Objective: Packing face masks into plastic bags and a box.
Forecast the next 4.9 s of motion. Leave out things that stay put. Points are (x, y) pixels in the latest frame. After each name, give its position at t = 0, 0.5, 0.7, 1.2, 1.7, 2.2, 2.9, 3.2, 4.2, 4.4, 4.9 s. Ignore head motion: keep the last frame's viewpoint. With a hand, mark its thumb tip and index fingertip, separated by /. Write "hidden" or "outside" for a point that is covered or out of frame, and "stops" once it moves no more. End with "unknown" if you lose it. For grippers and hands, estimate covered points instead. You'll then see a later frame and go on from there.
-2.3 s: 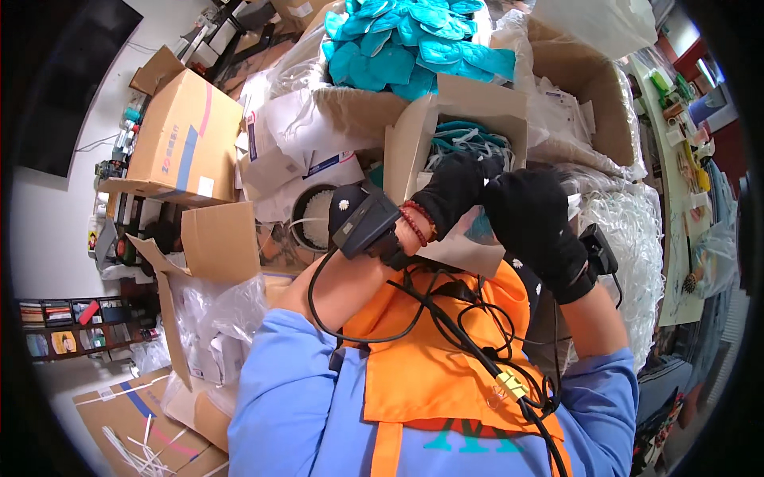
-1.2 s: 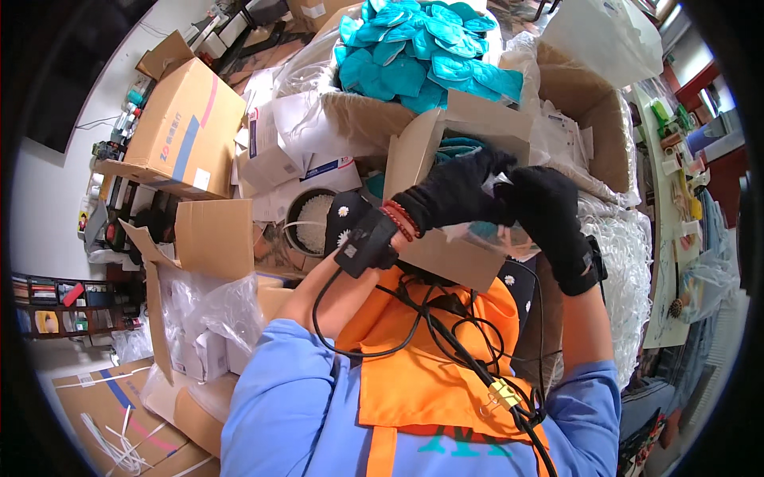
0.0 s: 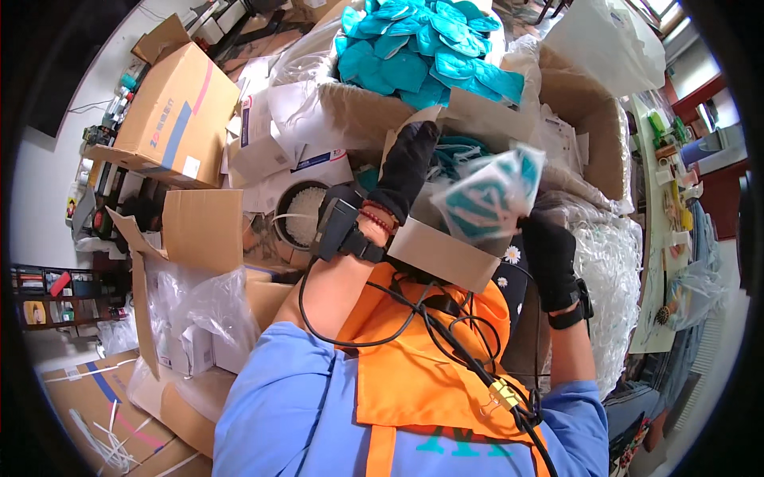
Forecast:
clear and white plastic mask bags: (489, 194) (490, 190) (493, 193) (526, 181) (535, 192) (530, 199) (629, 148) (585, 138) hidden hidden hidden
teal face mask with white straps: hidden hidden hidden (543, 133) (539, 182) (533, 178) (464, 224) (457, 224) hidden hidden hidden
plastic bags holding teal masks: hidden hidden hidden hidden hidden hidden (472, 192) (472, 192) (477, 204) (484, 236) (470, 255)
left hand: (426, 132)/(433, 125) (441, 143)/(439, 135) (444, 153)/(446, 141) (455, 168)/(456, 148) (491, 187)/(504, 172) (504, 181)/(502, 154) (441, 223)/(444, 219) (439, 241)/(430, 238) (473, 163)/(467, 159) (489, 189)/(482, 184) (476, 201)/(483, 189)
right hand: (534, 221)/(530, 211) (532, 228)/(532, 231) (543, 222)/(544, 226) (568, 217)/(566, 213) (567, 238)/(564, 229) (560, 231)/(555, 222) (626, 198)/(624, 194) (602, 158)/(592, 157) (524, 199)/(522, 180) (504, 208)/(502, 195) (491, 220)/(491, 214)

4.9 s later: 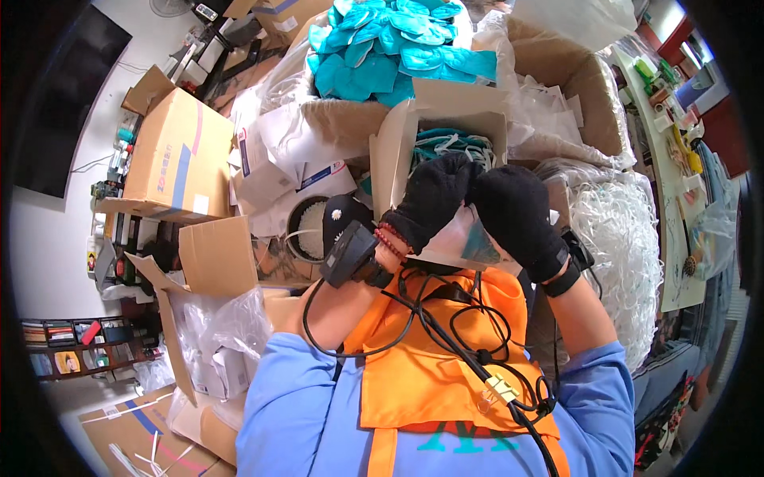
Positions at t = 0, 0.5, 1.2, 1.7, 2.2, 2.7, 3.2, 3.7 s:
plastic bags holding teal masks: (466, 236) (473, 232) (480, 234) (462, 255) (469, 269) (471, 239) (474, 241) (470, 270)
left hand: (465, 182)/(470, 170) (440, 209)/(466, 186) (454, 213)/(467, 206) (455, 219)/(465, 205) (460, 228)/(468, 214) (475, 222)/(481, 205) (463, 191)/(469, 169) (476, 213)/(470, 208)
right hand: (479, 198)/(478, 192) (494, 206)/(495, 196) (499, 199)/(493, 192) (477, 224)/(478, 217) (478, 231)/(479, 227) (493, 227)/(492, 213) (498, 223)/(505, 209) (477, 232)/(477, 224)

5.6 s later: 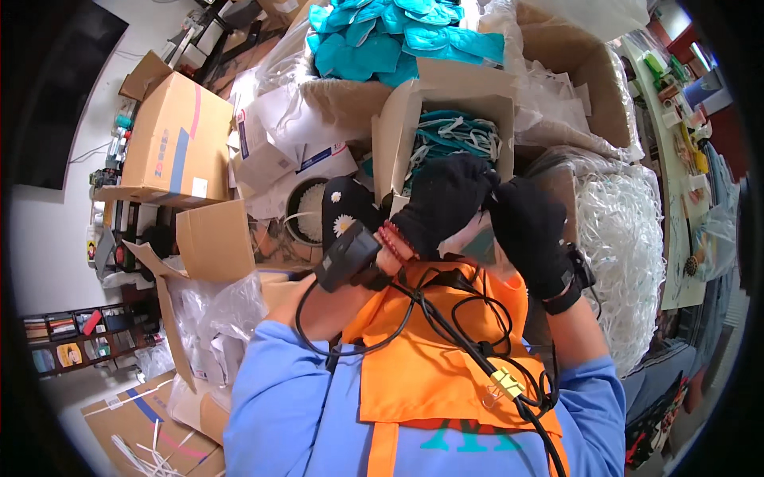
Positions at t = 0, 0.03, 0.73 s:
plastic bags holding teal masks: (475, 238) (475, 239) (466, 213)
left hand: (486, 193)/(484, 185) (486, 192)/(485, 183) (453, 166)/(450, 164)
right hand: (493, 207)/(494, 200) (494, 205)/(495, 199) (493, 227)/(497, 222)

